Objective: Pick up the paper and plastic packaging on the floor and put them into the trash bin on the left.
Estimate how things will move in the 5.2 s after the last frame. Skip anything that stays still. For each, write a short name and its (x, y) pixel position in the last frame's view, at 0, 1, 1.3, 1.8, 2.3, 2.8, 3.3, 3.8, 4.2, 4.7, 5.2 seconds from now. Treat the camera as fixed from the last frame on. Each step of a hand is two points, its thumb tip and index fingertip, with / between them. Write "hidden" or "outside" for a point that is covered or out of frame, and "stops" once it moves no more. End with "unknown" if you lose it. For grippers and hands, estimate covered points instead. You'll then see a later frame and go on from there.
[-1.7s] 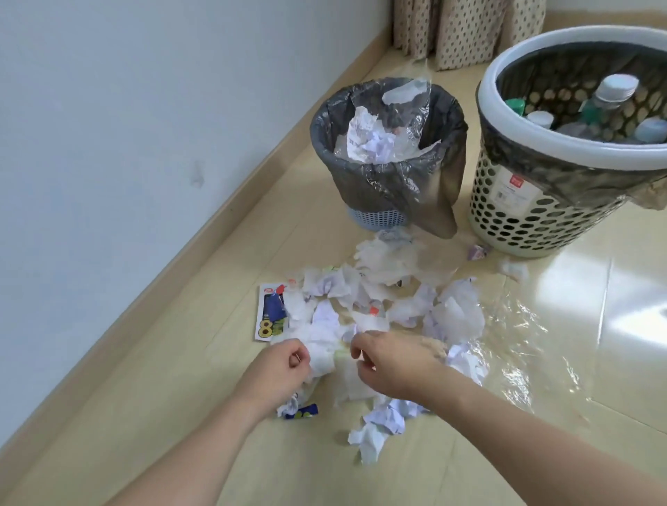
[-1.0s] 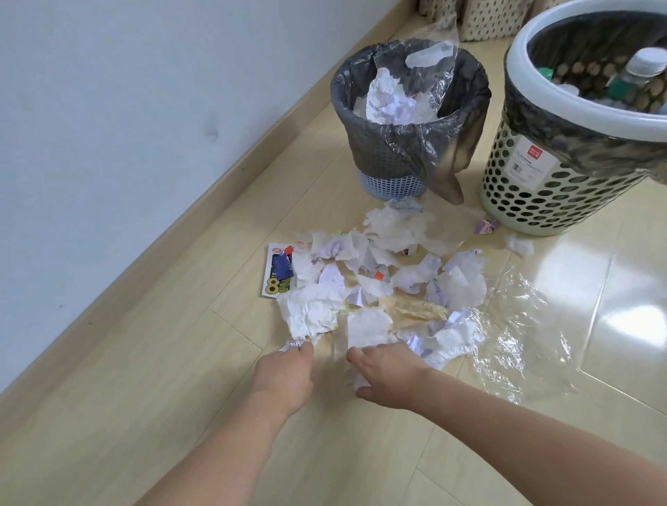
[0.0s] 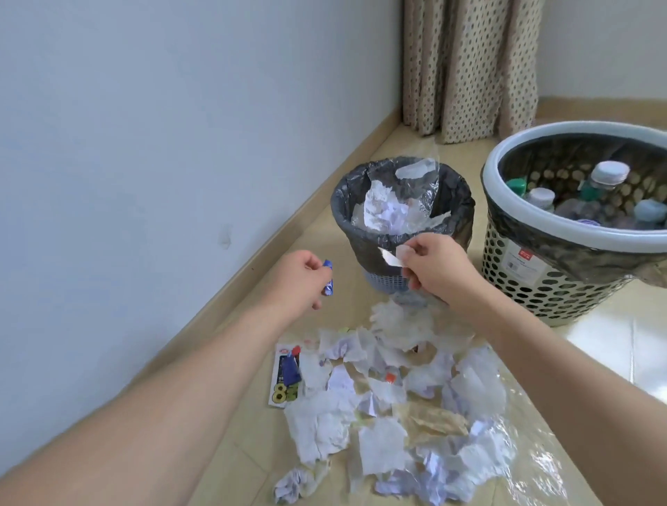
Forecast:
small blue wrapper: (327, 278) (374, 213) stops
crumpled printed paper scrap: (292, 485) (304, 479) (308, 487) (312, 387) (345, 344) (347, 306) hidden hidden hidden hidden hidden
torn white tissue piece: (382, 445) (382, 445) (366, 447) (364, 407) (385, 377) (404, 325) (435, 184) (437, 206) stops
yellow and white wrapper: (316, 477) (316, 477) (316, 477) (316, 477) (316, 477) (316, 477) (316, 474) (316, 472) (316, 470) (309, 451) (312, 417)
thin white tissue scrap: hidden hidden hidden (372, 451) (372, 451) (372, 451) (372, 451) (372, 451) (371, 445) (370, 437) (377, 430)
left hand: (323, 271)/(321, 277) (310, 483)/(298, 463) (312, 489)/(306, 477) (311, 362)/(309, 366) (339, 327)/(334, 332) (341, 294)/(334, 299) (330, 231)/(333, 233) (325, 449)/(300, 452) (317, 476)/(311, 481) (298, 436)/(298, 434) (301, 409)/(301, 403)
right hand: (407, 248)/(404, 261) (380, 481)/(390, 444) (376, 450)/(384, 415) (380, 385)/(394, 405) (405, 389)/(391, 370) (421, 331)/(423, 350) (426, 215)/(426, 201) (365, 423)/(384, 406) (371, 448)/(373, 437) (372, 433)/(362, 424) (376, 406)/(377, 414)

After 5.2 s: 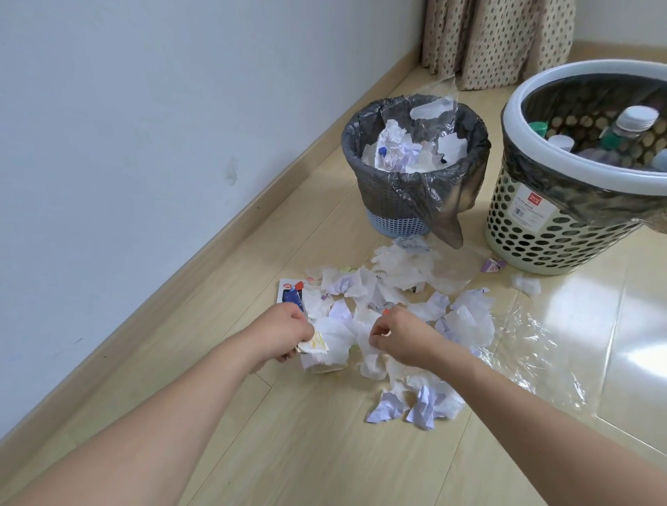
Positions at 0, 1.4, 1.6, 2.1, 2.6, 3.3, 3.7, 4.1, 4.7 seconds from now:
yellow and white wrapper: (314, 342) (390, 160) (390, 160) (390, 160) (390, 160) (390, 160) (390, 160) (390, 160) hidden
thin white tissue scrap: (372, 359) (448, 150) (448, 150) (448, 150) (448, 150) (448, 150) (448, 150) hidden hidden
large crumpled white tissue: (331, 344) (332, 344) (330, 348) (328, 329) (322, 313) (321, 267) (325, 149) (384, 86) (382, 154)
small white tissue piece: hidden hidden hidden (404, 351) (406, 335) (409, 294) (408, 177) (429, 161) (429, 161)
left hand: (304, 334)/(305, 329) (331, 348)/(319, 319) (321, 367)/(316, 338) (301, 326)/(307, 327) (306, 278)/(303, 296) (305, 245)/(306, 237) (301, 135)/(318, 126) (355, 91)/(371, 84) (340, 200)/(346, 191)
right hand: (374, 337)/(374, 344) (410, 333)/(412, 318) (423, 355)/(422, 348) (421, 362)/(412, 332) (411, 337)/(419, 336) (420, 285)/(435, 300) (411, 165)/(406, 174) (438, 117)/(427, 116) (393, 193)/(383, 180)

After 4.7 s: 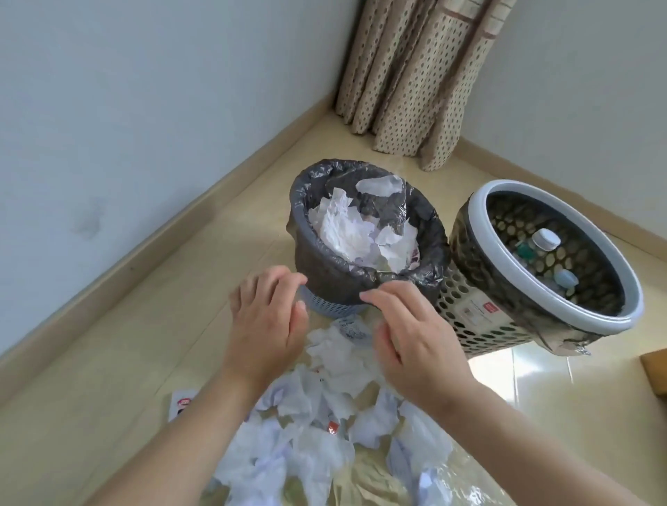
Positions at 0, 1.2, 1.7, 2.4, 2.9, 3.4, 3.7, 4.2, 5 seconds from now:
lavender-white paper piece: (261, 483) (286, 426) (298, 284) (318, 208) (347, 214) stops
brown paper piece: (370, 483) (385, 467) (425, 255) (383, 234) (398, 248) stops
frosted plastic packet: (391, 354) (391, 354) (391, 354) (391, 354) (391, 354) (391, 354) (391, 354) (398, 378) (368, 227)
small purple wrapper: (427, 354) (427, 354) (427, 354) (427, 354) (427, 354) (427, 354) (429, 359) (432, 370) (464, 221)
left hand: (295, 300)/(298, 282) (269, 451)/(281, 479) (315, 301)/(320, 306) (365, 221)/(346, 221) (328, 292)/(325, 284) (403, 399)/(399, 389) (380, 421)/(378, 384) (406, 392)/(409, 358) (404, 180)/(395, 193)
right hand: (385, 314)/(368, 291) (379, 449)/(393, 459) (432, 239)/(437, 248) (397, 214)/(406, 223) (456, 266)/(428, 256) (454, 383)/(436, 362) (431, 367)/(423, 348) (440, 367)/(426, 367) (468, 231)/(462, 223)

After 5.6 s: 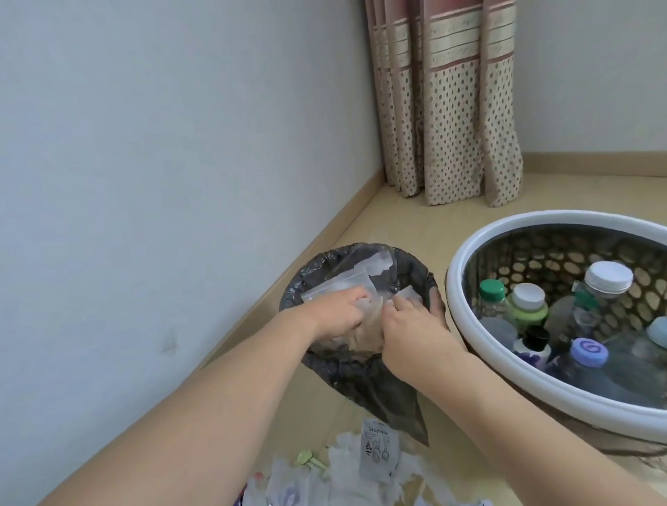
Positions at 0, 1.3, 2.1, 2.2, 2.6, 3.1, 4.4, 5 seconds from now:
frosted plastic packet: (342, 292) (345, 326) stops
folded white tissue strip: hidden outside outside outside outside (342, 395) (347, 340) hidden
crumpled lavender paper scrap: outside outside outside outside outside outside (384, 329) (384, 329)
small white tissue wad: (545, 491) (545, 491) (545, 491) (545, 491) (545, 491) (545, 491) (545, 491) (521, 487)
left hand: (359, 313)/(374, 304) outside/(394, 470) outside outside outside (310, 404)/(320, 409) outside/(442, 504) outside
right hand: (396, 331)/(388, 306) outside/(467, 490) outside/(462, 490) outside (485, 484)/(491, 494) outside outside/(546, 497) (530, 490)/outside

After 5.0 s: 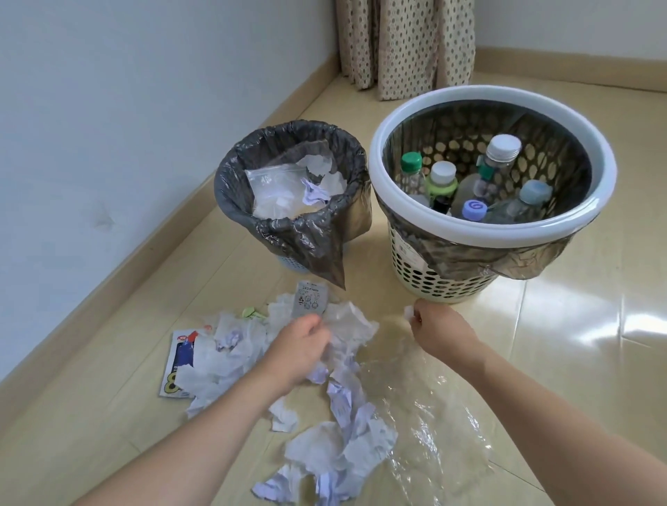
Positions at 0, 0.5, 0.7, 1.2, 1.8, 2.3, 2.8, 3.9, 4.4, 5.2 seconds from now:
wide white tissue piece: (348, 328) (248, 177) (266, 186) (275, 198) (275, 198) (275, 198) hidden hidden hidden hidden
small white tissue wad: (411, 313) (303, 164) (307, 169) (330, 184) (330, 184) (330, 184) hidden hidden hidden hidden
long white tissue piece: hidden hidden hidden (351, 401) (325, 350) (298, 323) (195, 151) (278, 207) hidden hidden
clear plastic film: (427, 423) (427, 423) (427, 423) (427, 423) (428, 415) (369, 340) (249, 158) (301, 178) stops
rounded white tissue piece: (315, 445) (315, 445) (315, 445) (315, 445) (315, 445) (315, 445) (315, 445) (315, 445) (315, 445) (311, 412)
left hand: (326, 328)/(321, 342) (228, 175)/(226, 184) (247, 175)/(247, 179) (302, 317)/(309, 296) (334, 369)/(335, 375) (275, 307)/(260, 306) (163, 123)/(147, 114) (263, 175)/(282, 163) (265, 329)/(279, 310) (293, 409)/(290, 413)
right hand: (417, 315)/(420, 324) (314, 171)/(315, 188) (315, 196)/(315, 191) (382, 346)/(391, 307) (429, 340)/(423, 340) (407, 332)/(386, 305) (271, 100)/(265, 94) (324, 173)/(319, 175) (340, 347)/(334, 334) (346, 405)/(356, 401)

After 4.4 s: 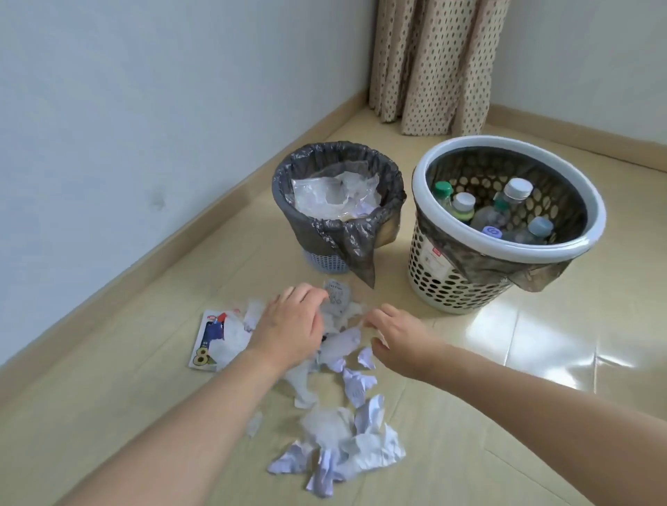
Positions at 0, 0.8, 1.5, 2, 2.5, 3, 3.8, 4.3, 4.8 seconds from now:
rounded white tissue piece: (327, 426) (333, 397) (326, 389) (327, 397) (334, 378) (303, 200) (313, 202) stops
lavender paper scrap: (369, 414) (369, 414) (388, 429) (388, 436) (381, 391) (357, 209) (335, 213) stops
wrinkled white paper towel: (371, 452) (371, 452) (371, 452) (371, 452) (371, 452) (371, 452) (371, 452) (378, 458) (400, 403)
left hand: (314, 312)/(324, 299) (320, 391)/(318, 394) (312, 385)/(307, 392) (313, 395)/(305, 402) (324, 377)/(316, 386) (289, 204)/(289, 208) (313, 367)/(326, 370) (353, 402)/(360, 380) (342, 400)/(344, 377)
right hand: (375, 336)/(368, 326) (366, 393)/(374, 392) (374, 427)/(387, 407) (406, 438)/(396, 415) (398, 385)/(405, 390) (379, 202)/(388, 217) (385, 432)/(389, 402) (394, 440)/(391, 426) (417, 389)/(420, 388)

